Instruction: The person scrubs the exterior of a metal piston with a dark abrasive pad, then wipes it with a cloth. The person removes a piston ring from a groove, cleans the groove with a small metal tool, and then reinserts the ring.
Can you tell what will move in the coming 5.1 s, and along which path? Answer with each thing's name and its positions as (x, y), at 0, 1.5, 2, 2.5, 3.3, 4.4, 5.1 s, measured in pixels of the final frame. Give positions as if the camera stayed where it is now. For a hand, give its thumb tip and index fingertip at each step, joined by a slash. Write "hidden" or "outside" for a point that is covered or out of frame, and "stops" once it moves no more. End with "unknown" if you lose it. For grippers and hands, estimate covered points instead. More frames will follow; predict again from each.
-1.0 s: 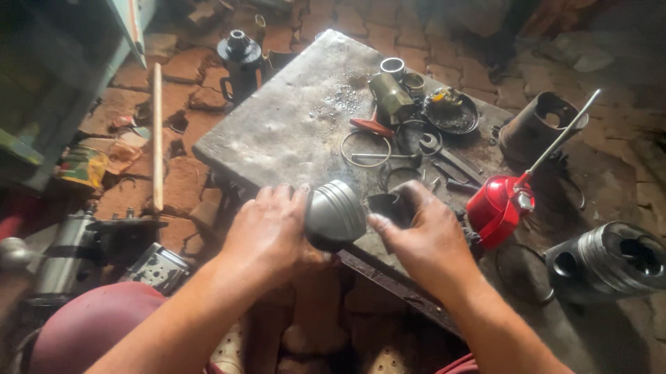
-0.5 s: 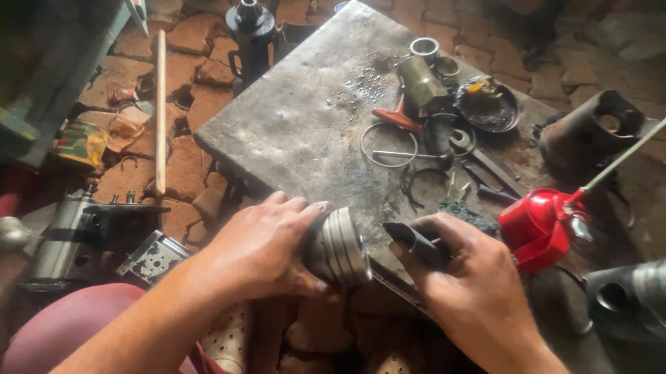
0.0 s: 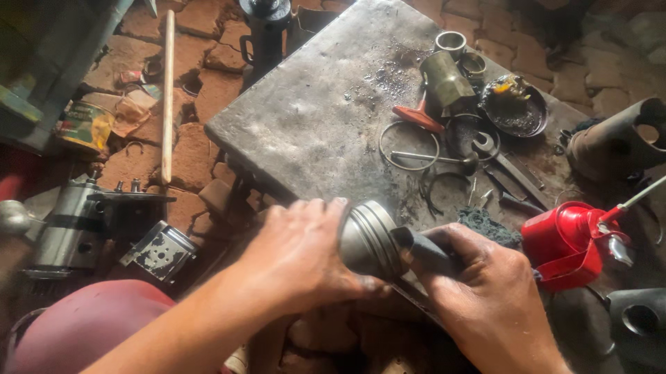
shiny grooved metal piston: (368, 241) (380, 236) (377, 238) (381, 234) (378, 236) (382, 239) (387, 229)
dark abrasive pad: (423, 251) (420, 262) (412, 258) (391, 243) (412, 277) (405, 271) (390, 264)
left hand: (383, 295)/(339, 207) (383, 291)/(356, 212) (378, 292)/(352, 222) (376, 289)/(353, 227) (383, 287)/(342, 226) (381, 301)/(350, 223) (380, 293)/(351, 227)
right hand: (421, 265)/(417, 251) (397, 262)/(406, 258) (399, 252)/(405, 244) (392, 243)/(399, 240) (408, 274)/(413, 263) (401, 269)/(407, 253) (400, 275)/(395, 243)

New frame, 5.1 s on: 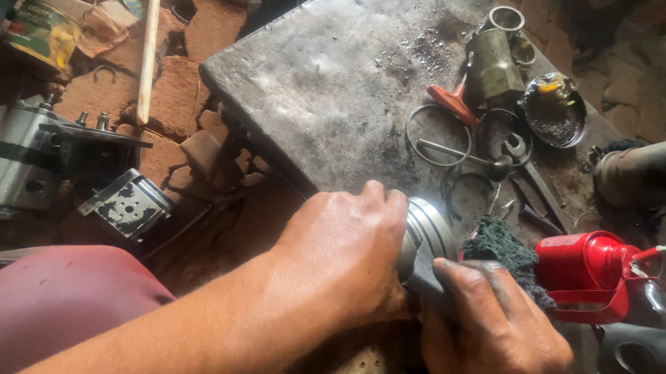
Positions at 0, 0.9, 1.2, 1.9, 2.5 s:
dark abrasive pad: (428, 276) (440, 289) (449, 301) (466, 278) (457, 275)
left hand: (406, 304)/(381, 223) (420, 307)/(376, 220) (421, 305)/(376, 203) (422, 292)/(372, 193) (404, 301)/(374, 208)
right hand: (435, 290)/(440, 255) (434, 299)/(446, 272) (440, 311)/(451, 284) (454, 284)/(464, 271) (438, 278)/(453, 275)

